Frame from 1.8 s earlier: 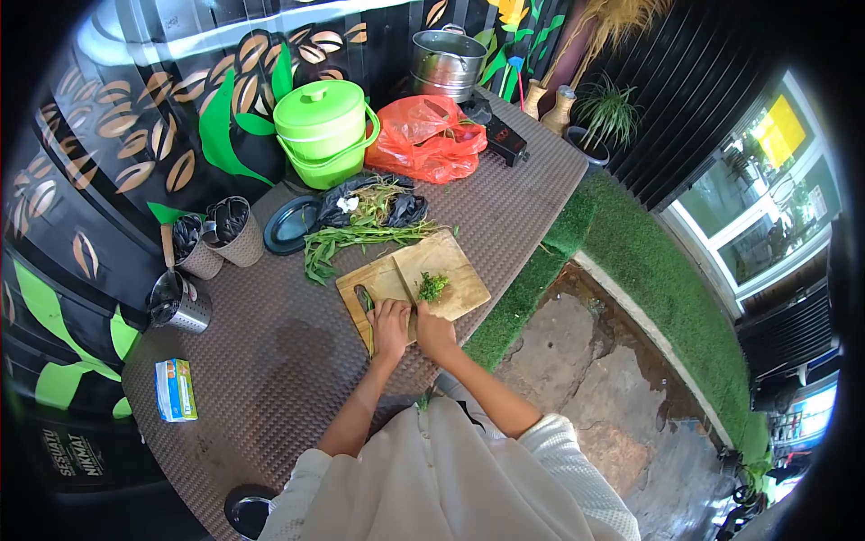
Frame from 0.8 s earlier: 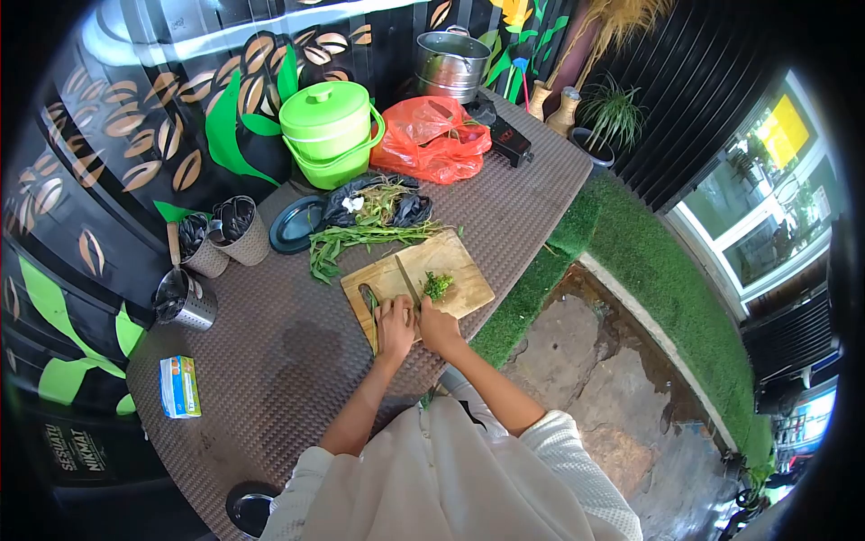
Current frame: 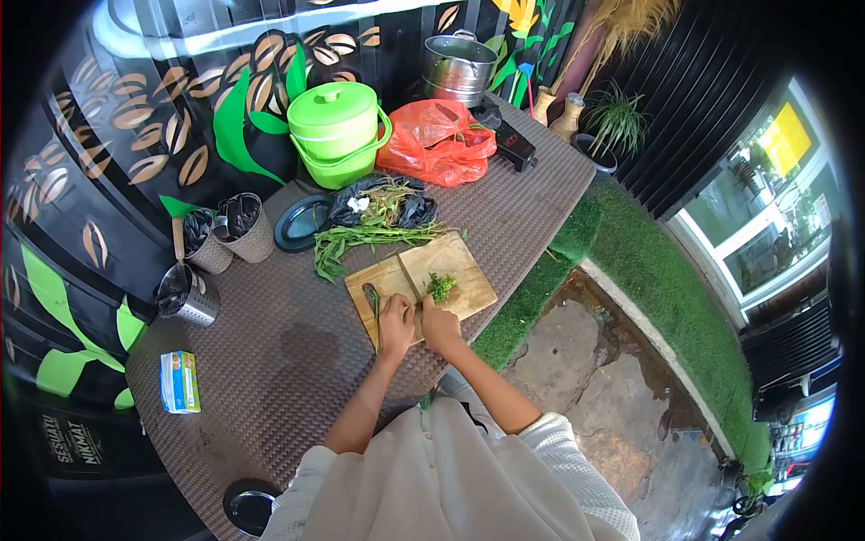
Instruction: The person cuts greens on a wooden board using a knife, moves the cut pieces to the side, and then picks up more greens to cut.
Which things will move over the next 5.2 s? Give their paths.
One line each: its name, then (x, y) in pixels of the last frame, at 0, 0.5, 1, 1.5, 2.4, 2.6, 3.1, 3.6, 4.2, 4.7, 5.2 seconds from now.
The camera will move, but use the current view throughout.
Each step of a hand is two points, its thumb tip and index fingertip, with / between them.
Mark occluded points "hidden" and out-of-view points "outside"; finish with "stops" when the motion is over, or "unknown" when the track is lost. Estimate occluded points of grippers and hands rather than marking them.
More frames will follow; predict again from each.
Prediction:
bunch of long green stems: (376, 304) (376, 304) (376, 304) (376, 304) (379, 311) (380, 307) (378, 293) (380, 289) (383, 291) stops
left hand: (410, 304)/(407, 301) (407, 305)/(407, 305) (416, 306)/(416, 302) (394, 296)/(392, 289) (367, 284)/(367, 280) (372, 281)/(372, 275) (363, 276)/(362, 267) (380, 291)/(374, 292) (391, 283)/(387, 291) (385, 307)/(381, 304) (383, 281)/(384, 281)

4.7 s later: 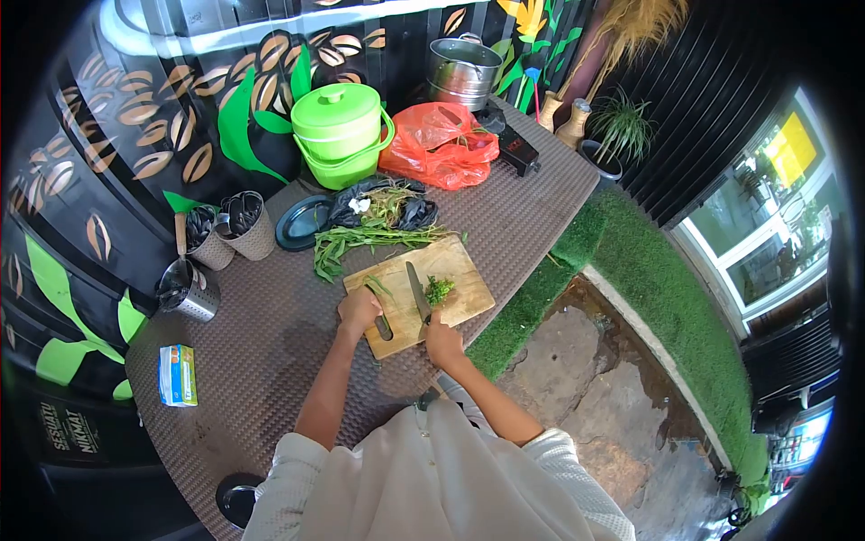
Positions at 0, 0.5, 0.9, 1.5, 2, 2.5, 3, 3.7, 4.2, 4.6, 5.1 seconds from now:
bunch of long green stems: (378, 289) (383, 292) (390, 294) (393, 306) (404, 305) (405, 315) (408, 315) (406, 321) stops
left hand: (382, 309)/(378, 305) (381, 282)/(381, 282) (388, 294)/(397, 287) (396, 306)/(399, 302) (410, 302)/(411, 299) (410, 308)/(412, 303) (411, 305)/(412, 301) (411, 310)/(414, 306) (410, 308)/(407, 301) (408, 308)/(402, 309) (406, 308)/(402, 310)

